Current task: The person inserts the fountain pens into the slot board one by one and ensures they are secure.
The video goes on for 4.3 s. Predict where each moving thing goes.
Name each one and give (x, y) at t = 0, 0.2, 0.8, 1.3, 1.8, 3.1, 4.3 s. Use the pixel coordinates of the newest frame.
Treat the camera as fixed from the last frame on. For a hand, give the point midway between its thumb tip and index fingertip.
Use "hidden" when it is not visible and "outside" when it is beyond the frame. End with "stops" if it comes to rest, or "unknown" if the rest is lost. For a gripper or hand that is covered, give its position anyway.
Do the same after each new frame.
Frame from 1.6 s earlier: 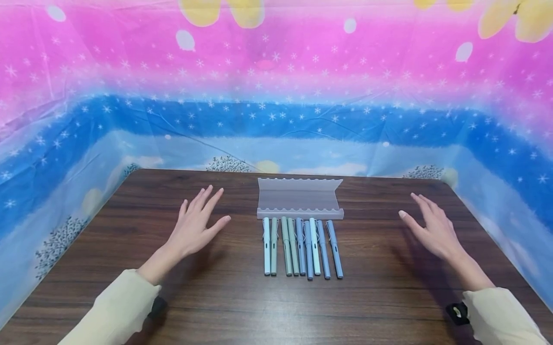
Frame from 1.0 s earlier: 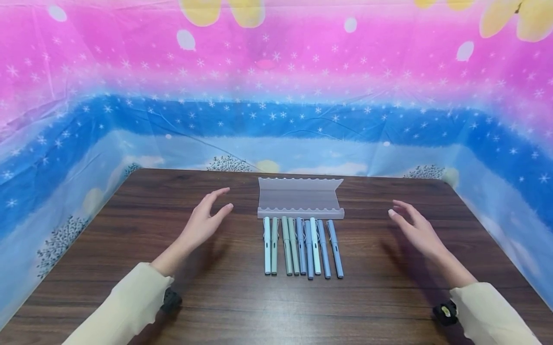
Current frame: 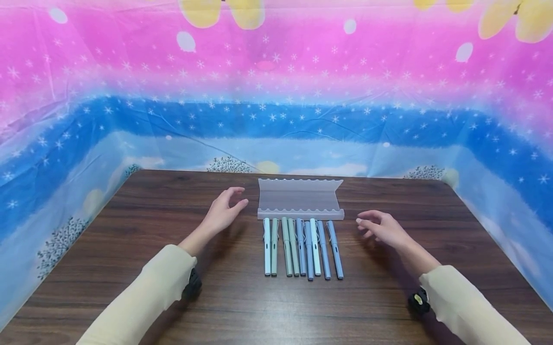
blue-gray fountain pen: (335, 250) (335, 250) (335, 250) (335, 250) (340, 251) (343, 236) (342, 194)
left hand: (242, 193) (245, 190) (253, 185) (256, 180) stops
right hand: (349, 216) (342, 217) (329, 218) (323, 220) (320, 225) (326, 206) (334, 170)

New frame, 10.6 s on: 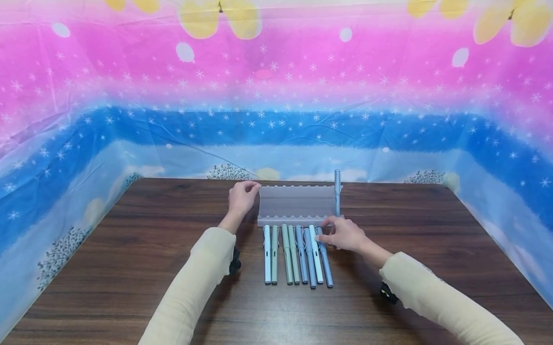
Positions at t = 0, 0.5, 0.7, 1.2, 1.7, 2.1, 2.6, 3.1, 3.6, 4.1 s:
blue-gray fountain pen: (325, 257) (329, 259) (332, 259) (338, 263) (340, 261) (338, 249) (340, 233) (339, 216) (339, 205) (339, 194)
right hand: (312, 229) (314, 232) (316, 231) (322, 234) (322, 229) (325, 216) (328, 202) (328, 188) (329, 180) (331, 170)

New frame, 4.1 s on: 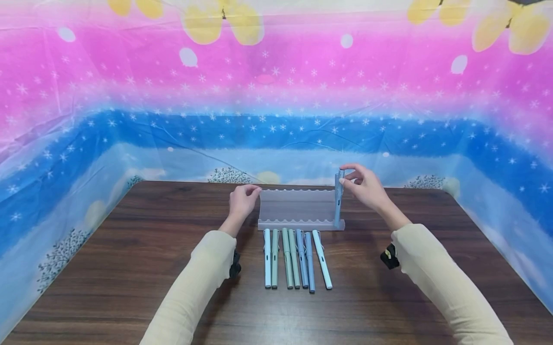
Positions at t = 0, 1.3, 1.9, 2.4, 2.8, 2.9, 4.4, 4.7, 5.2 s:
right hand: (331, 174) (324, 179) (324, 178) (322, 179) (322, 178) (322, 178) (317, 211) (316, 221) (312, 225)

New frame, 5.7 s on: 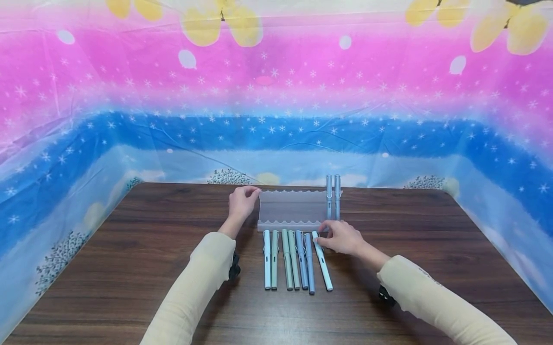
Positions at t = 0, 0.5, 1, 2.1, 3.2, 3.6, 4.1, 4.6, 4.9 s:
pale mint fountain pen: (322, 261) (335, 261) (336, 264) (337, 260) (336, 235) (336, 221) (333, 208) (329, 198) (328, 195)
right hand: (310, 233) (315, 234) (313, 237) (315, 230) (320, 206) (322, 194) (322, 181) (322, 172) (322, 173)

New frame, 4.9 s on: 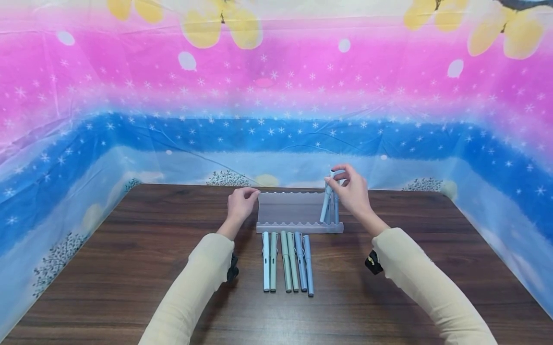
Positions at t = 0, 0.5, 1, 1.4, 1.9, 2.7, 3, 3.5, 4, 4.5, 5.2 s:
right hand: (321, 174) (319, 181) (316, 183) (315, 183) (317, 185) (315, 183) (315, 183) (314, 182) (314, 182) (315, 192) (305, 220)

